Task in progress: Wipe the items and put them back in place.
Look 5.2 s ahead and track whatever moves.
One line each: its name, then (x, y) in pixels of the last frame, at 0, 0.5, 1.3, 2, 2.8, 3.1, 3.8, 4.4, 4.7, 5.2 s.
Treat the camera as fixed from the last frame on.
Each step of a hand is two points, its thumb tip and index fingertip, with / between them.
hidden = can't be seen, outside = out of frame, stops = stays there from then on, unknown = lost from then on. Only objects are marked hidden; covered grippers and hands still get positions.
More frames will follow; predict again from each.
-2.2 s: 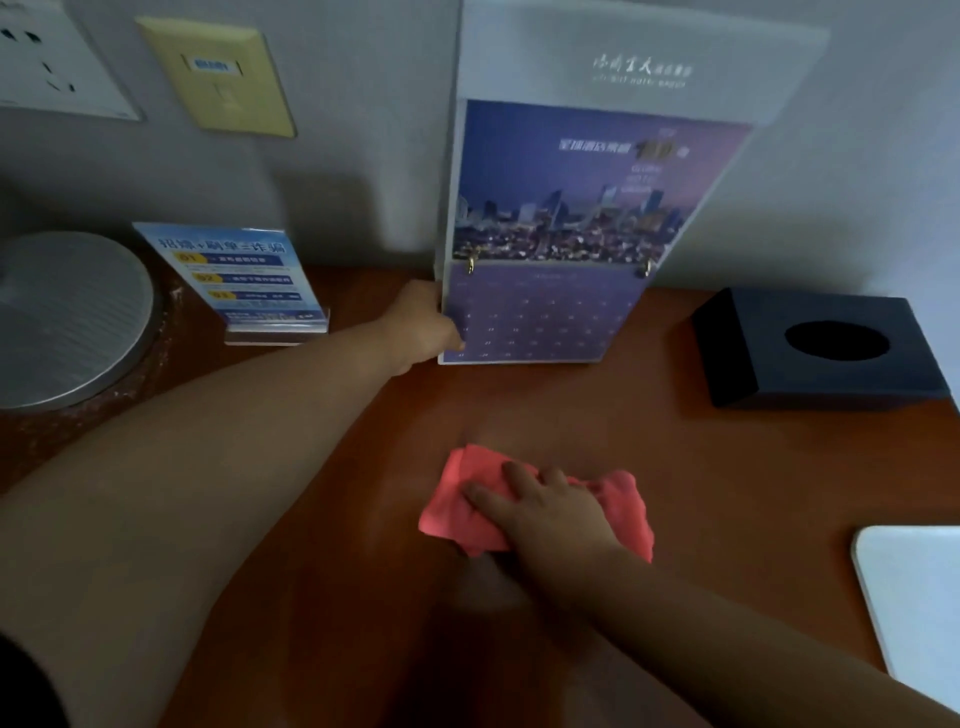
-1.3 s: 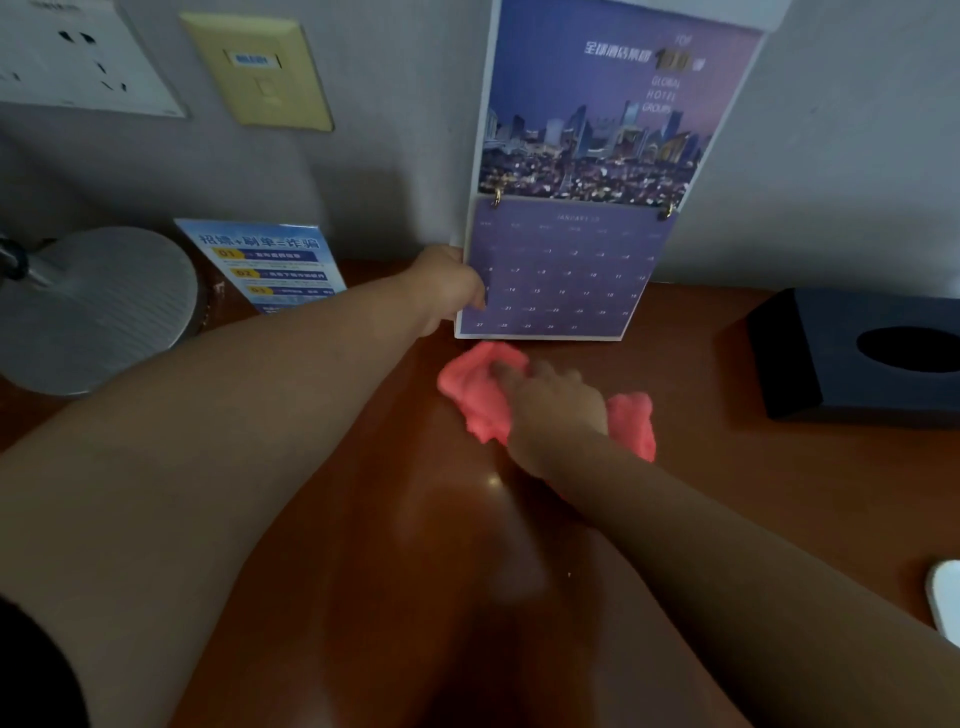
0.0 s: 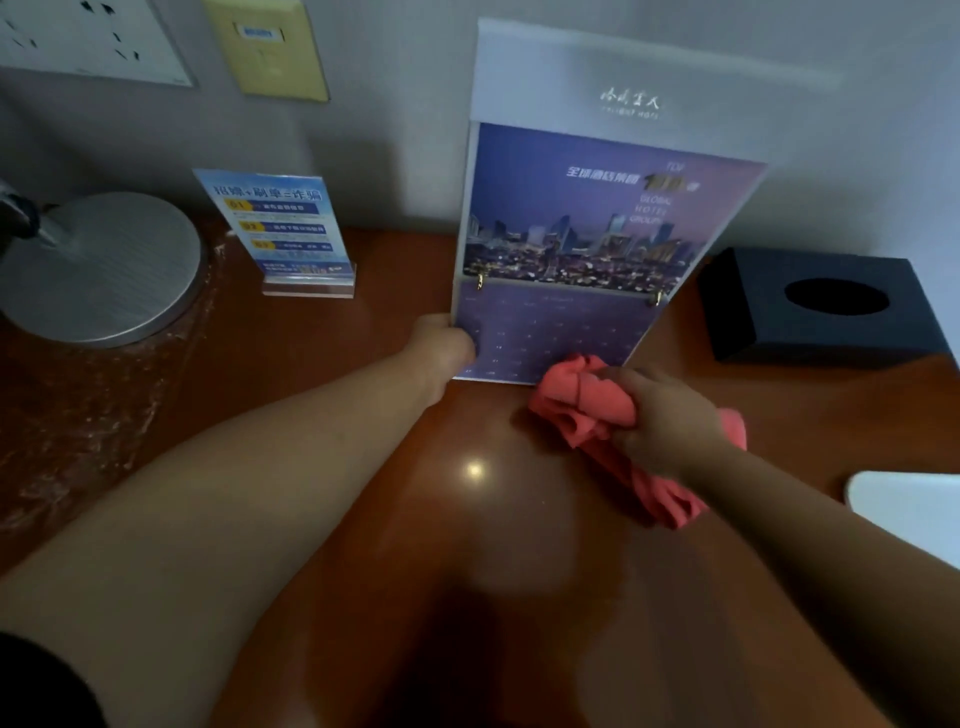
pink cleaning cloth: (630, 435) (613, 516) outside (454, 562) outside outside outside outside outside (90, 622)
purple standing desk calendar: (588, 225) (573, 241) stops
left hand: (463, 360)/(484, 333) (408, 436)/(402, 379) outside/(288, 709) outside outside outside outside outside outside outside
right hand: (596, 430)/(594, 367) (596, 507)/(584, 438) outside (399, 563)/(410, 492) outside outside outside/(321, 646) outside outside (41, 595)/(128, 514)

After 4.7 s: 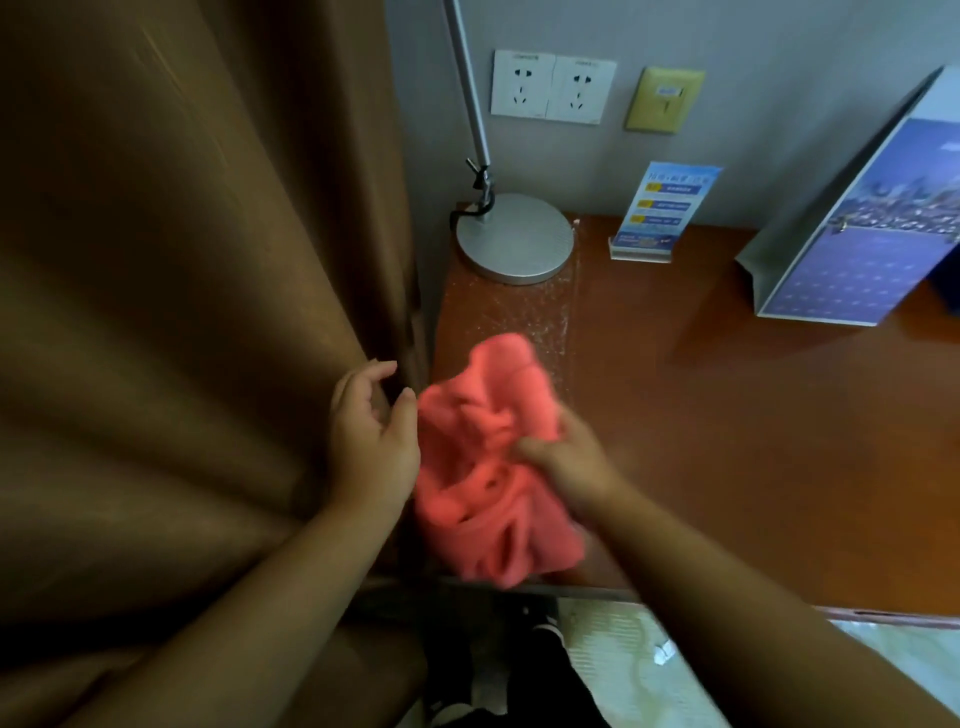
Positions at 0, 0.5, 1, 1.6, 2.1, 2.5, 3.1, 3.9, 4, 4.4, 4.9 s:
pink cleaning cloth: (492, 465) (599, 428) (392, 396) (639, 306) (593, 312) (563, 257) (555, 205) (541, 240) (518, 232) (558, 269) (597, 268)
left hand: (409, 385)/(401, 363) (414, 398)/(406, 385) (401, 366)/(368, 360) (547, 292)/(578, 285) (570, 294)/(588, 284) (510, 219)/(535, 231) (469, 351)/(436, 327) (466, 344)/(427, 342) (468, 344)/(429, 339) (458, 342)/(424, 346) (490, 228)/(449, 227)
right hand: (503, 457)/(499, 415) (569, 409)/(608, 366) (374, 377)/(379, 363) (655, 279)/(628, 286) (585, 296)/(577, 270) (531, 246)/(533, 182) (511, 195)/(501, 185) (499, 203)/(490, 191) (473, 207)/(474, 195) (521, 247)/(516, 245) (576, 252)/(576, 216)

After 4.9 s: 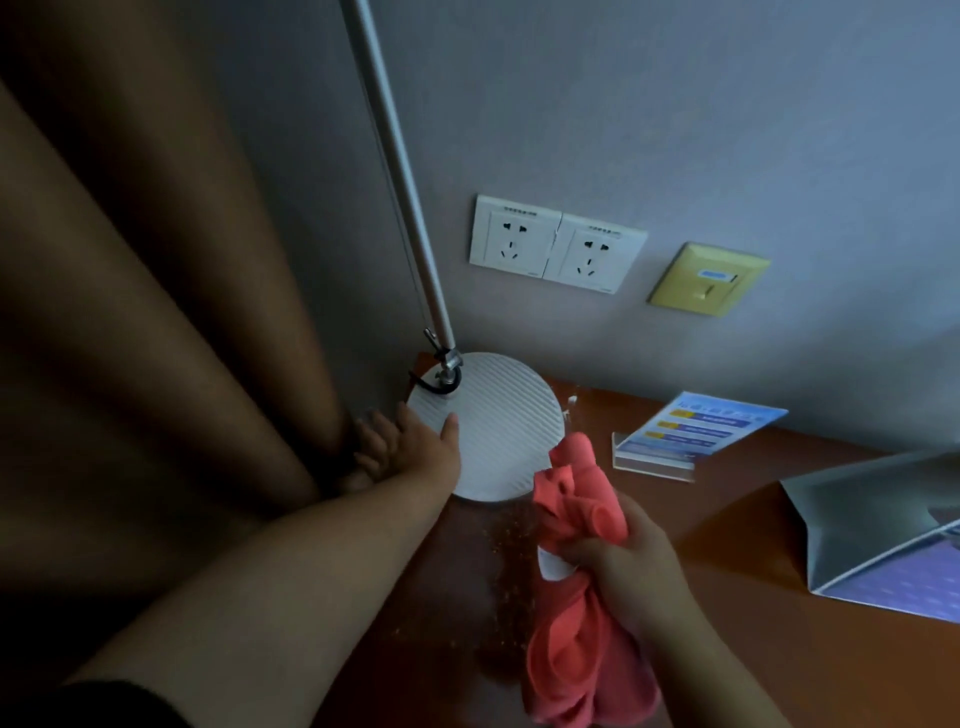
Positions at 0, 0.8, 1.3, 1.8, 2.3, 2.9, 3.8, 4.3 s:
pink cleaning cloth: (582, 585) (520, 424) (562, 431) (549, 407) (527, 405) (460, 446) (538, 546) (470, 635)
left hand: (449, 412)/(397, 397) (438, 396)/(425, 346) (447, 393)/(422, 350) (440, 388)/(425, 344) (429, 369)/(423, 357) (424, 352)/(414, 341) (422, 387)/(391, 361) (454, 388)/(392, 373)
right hand: (553, 535)/(560, 480) (459, 397)/(446, 358) (516, 372)/(510, 356) (476, 374)/(472, 359) (477, 388)/(475, 355) (407, 403)/(429, 373) (495, 505)/(471, 451) (427, 582)/(410, 515)

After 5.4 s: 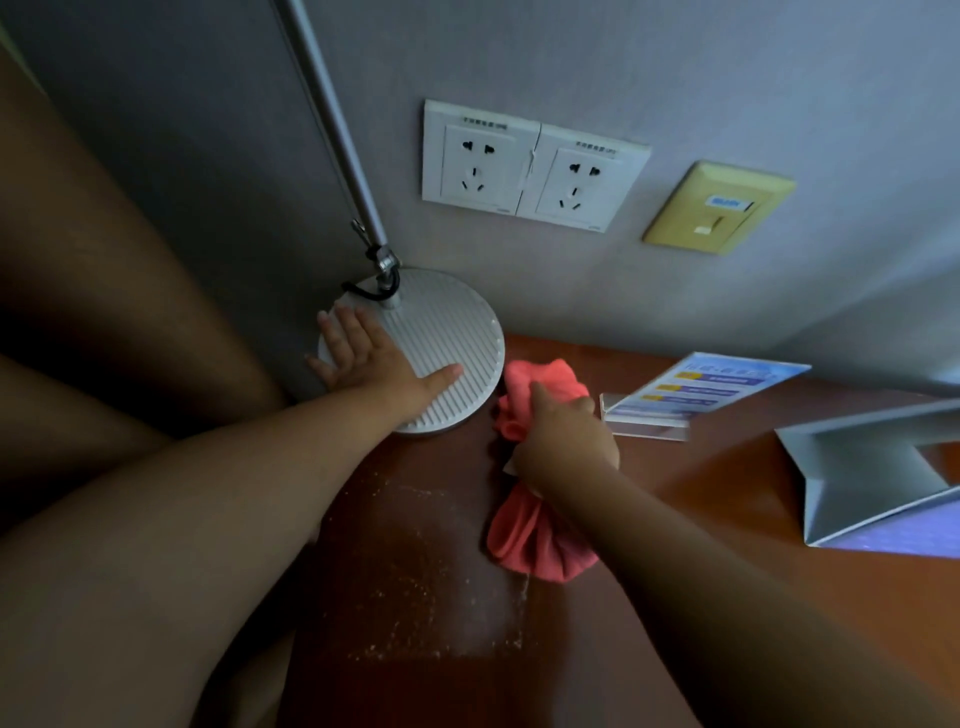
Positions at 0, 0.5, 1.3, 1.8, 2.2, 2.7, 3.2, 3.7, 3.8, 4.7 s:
pink cleaning cloth: (543, 473) (362, 552) (548, 397) (547, 516) (423, 618) (270, 722) (554, 670) (382, 628) (333, 622) outside
left hand: (461, 368)/(356, 305) (447, 374)/(357, 299) (450, 374)/(361, 305) (448, 374)/(360, 304) (449, 373)/(359, 303) (447, 379)/(355, 312) (469, 410)/(388, 357) (215, 637)/(235, 638) (214, 643)/(237, 648) (164, 709)/(181, 683)
right hand: (515, 456)/(531, 390) (324, 501)/(359, 437) (530, 347)/(560, 323) (515, 514)/(537, 438) (372, 588)/(449, 497) (229, 647)/(245, 558) (531, 703)/(543, 605) (359, 605)/(426, 529) (292, 598)/(368, 519) outside/(377, 642)

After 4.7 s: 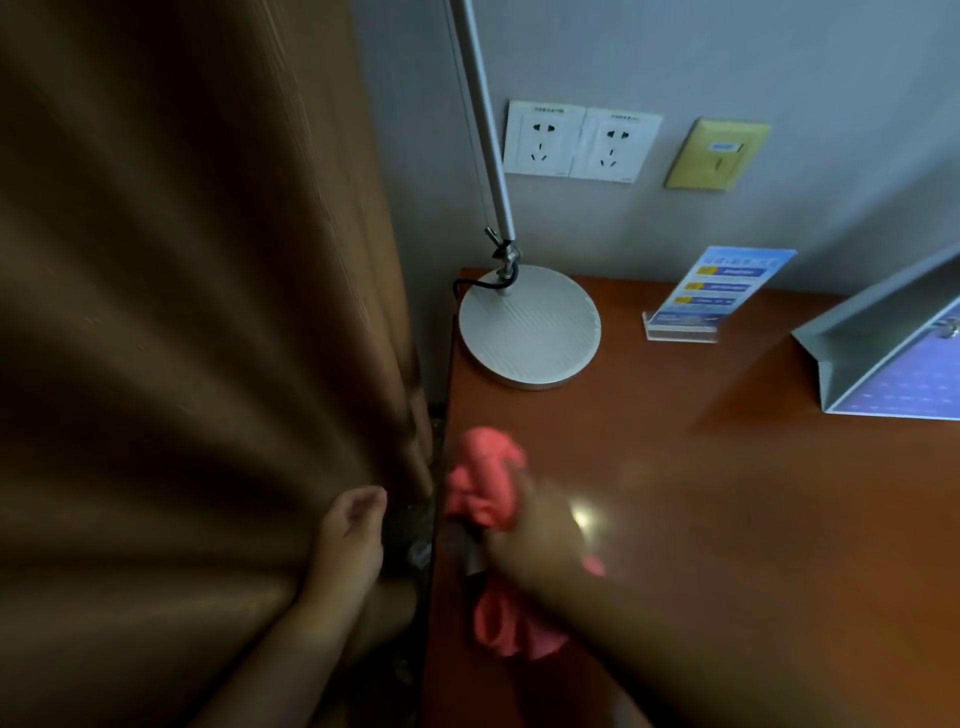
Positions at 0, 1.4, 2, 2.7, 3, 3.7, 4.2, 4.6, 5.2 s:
pink cleaning cloth: (502, 540) (492, 536) outside (600, 427) (597, 432) outside (791, 517) (692, 387) (736, 526)
left hand: (379, 487)/(381, 484) (449, 547)/(455, 494) outside (554, 430)/(561, 388) (556, 433)/(557, 397) outside (733, 509)/(745, 456) (660, 378)/(655, 342) (705, 527)/(693, 480)
right hand: (487, 529)/(501, 467) (521, 557)/(493, 488) outside (621, 455)/(605, 389) (632, 449)/(605, 394) outside (862, 527)/(813, 452) (711, 404)/(697, 346) (769, 539)/(738, 473)

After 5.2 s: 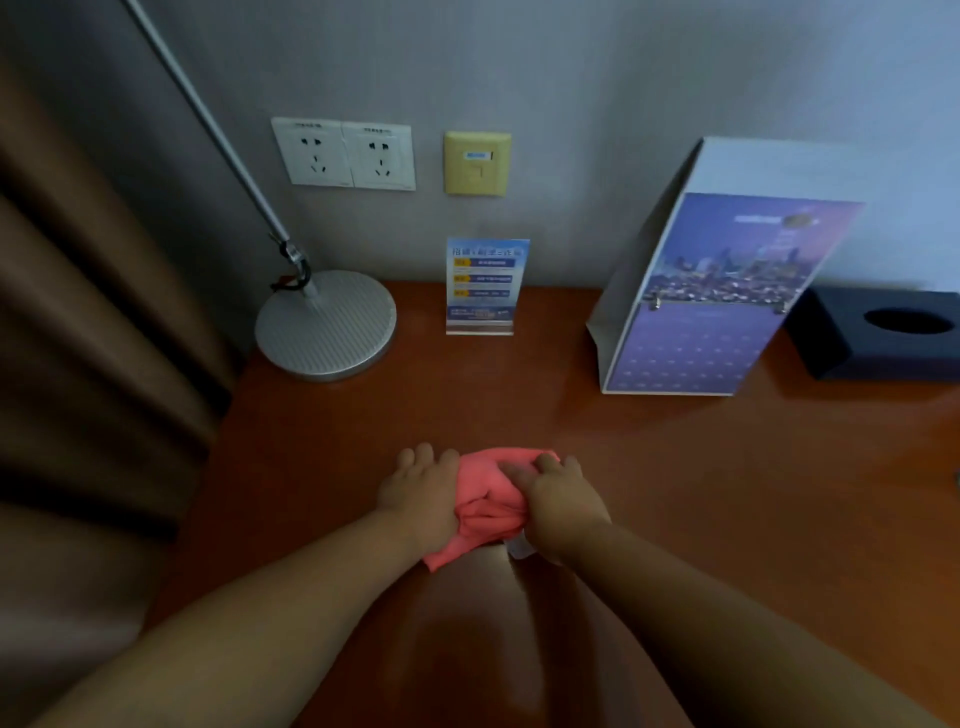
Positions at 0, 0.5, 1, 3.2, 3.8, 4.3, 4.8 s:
pink cleaning cloth: (487, 501) outside (713, 655) (597, 474) (536, 364) (543, 424) (539, 412)
small blue sign in acrylic stand: (485, 285) (485, 285) (485, 285) (485, 285) (426, 262) (475, 280) (486, 277)
left hand: (453, 504)/(452, 459) outside (653, 647)/(650, 576) (496, 271)/(519, 188) (389, 235)/(391, 248) (459, 252)/(458, 252) (432, 343)/(435, 280)
right hand: (515, 512)/(498, 451) outside (765, 675)/(723, 571) (598, 466)/(594, 384) (537, 312)/(574, 293) (512, 402)/(490, 368) (500, 404)/(523, 340)

